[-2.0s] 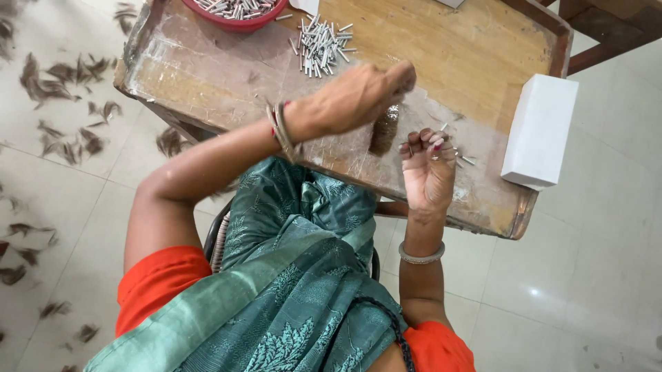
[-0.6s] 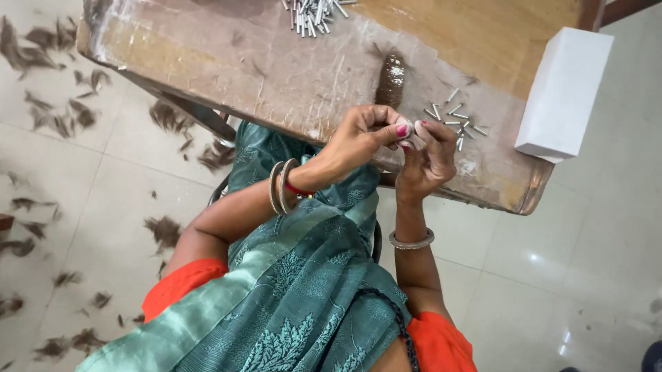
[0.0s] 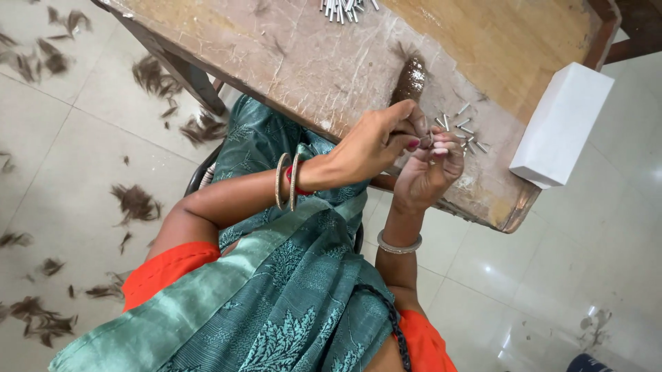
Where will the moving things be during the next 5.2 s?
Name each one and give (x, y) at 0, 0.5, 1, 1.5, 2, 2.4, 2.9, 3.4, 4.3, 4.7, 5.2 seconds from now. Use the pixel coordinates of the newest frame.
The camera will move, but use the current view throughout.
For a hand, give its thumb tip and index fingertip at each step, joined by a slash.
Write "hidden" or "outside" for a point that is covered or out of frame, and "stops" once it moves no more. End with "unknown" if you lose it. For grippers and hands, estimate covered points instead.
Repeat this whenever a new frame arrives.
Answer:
small silver metal ferrule: (429, 138) (421, 147) (416, 147) (400, 138) (404, 130) (402, 122) (409, 136) (410, 129) (407, 130) (415, 163) (411, 173)
small tuft of brown bristles: hidden hidden hidden hidden hidden (418, 121) (420, 137) (424, 130) (419, 130) (427, 165) (421, 175)
left hand: (410, 140)/(420, 130) (406, 144)/(414, 135) (400, 143)/(409, 134) (391, 137)/(396, 132) (396, 131)/(394, 127) (391, 122)/(386, 114) (398, 133)/(392, 125) (398, 127)/(394, 120) (395, 130)/(388, 120) (402, 156)/(404, 147) (400, 173)/(403, 165)
right hand: (438, 150)/(437, 152) (429, 152)/(434, 149) (425, 150)/(427, 147) (403, 136)/(405, 133) (411, 136)/(408, 127) (435, 147)/(436, 113) (430, 141)/(420, 128) (415, 141)/(422, 106) (494, 281)/(505, 286) (467, 210)/(478, 203) (423, 172)/(424, 170)

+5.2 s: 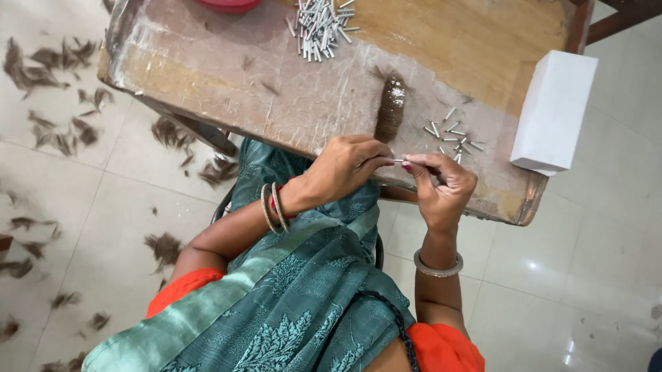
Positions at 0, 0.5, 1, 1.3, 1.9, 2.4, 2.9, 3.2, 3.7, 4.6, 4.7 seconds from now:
left hand: (387, 162)/(389, 154) (386, 160)/(391, 153) (382, 161)/(382, 158) (379, 162)/(377, 159) (391, 164)/(390, 160) (382, 165)/(384, 164) (363, 109)/(373, 77) (360, 117)/(368, 82) (350, 113)/(362, 79) (338, 91)/(349, 55) (339, 92)/(350, 56)
right hand: (410, 159)/(411, 157) (407, 161)/(404, 157) (406, 164)/(405, 163) (409, 165)/(406, 166) (411, 160)/(415, 159) (401, 163)/(404, 168) (435, 144)/(448, 116) (416, 136)/(411, 101) (428, 135)/(432, 107) (389, 145)/(394, 139) (386, 139)/(391, 134)

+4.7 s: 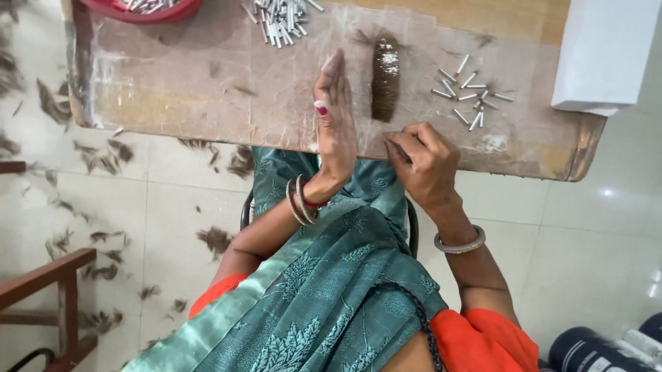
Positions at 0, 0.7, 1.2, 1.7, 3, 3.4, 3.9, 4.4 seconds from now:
left hand: (320, 109)/(328, 60) (330, 113)/(339, 67) (367, 133)/(368, 106) (363, 141)/(361, 124) (377, 133)/(376, 129) (375, 122)/(374, 119) (333, 82)/(335, 75) (351, 107)/(351, 95)
right hand: (387, 141)/(391, 135) (383, 129)/(387, 123) (377, 129)/(382, 124) (373, 133)/(381, 126) (390, 132)/(387, 123) (379, 133)/(382, 121) (368, 132)/(370, 127) (373, 124)/(375, 115)

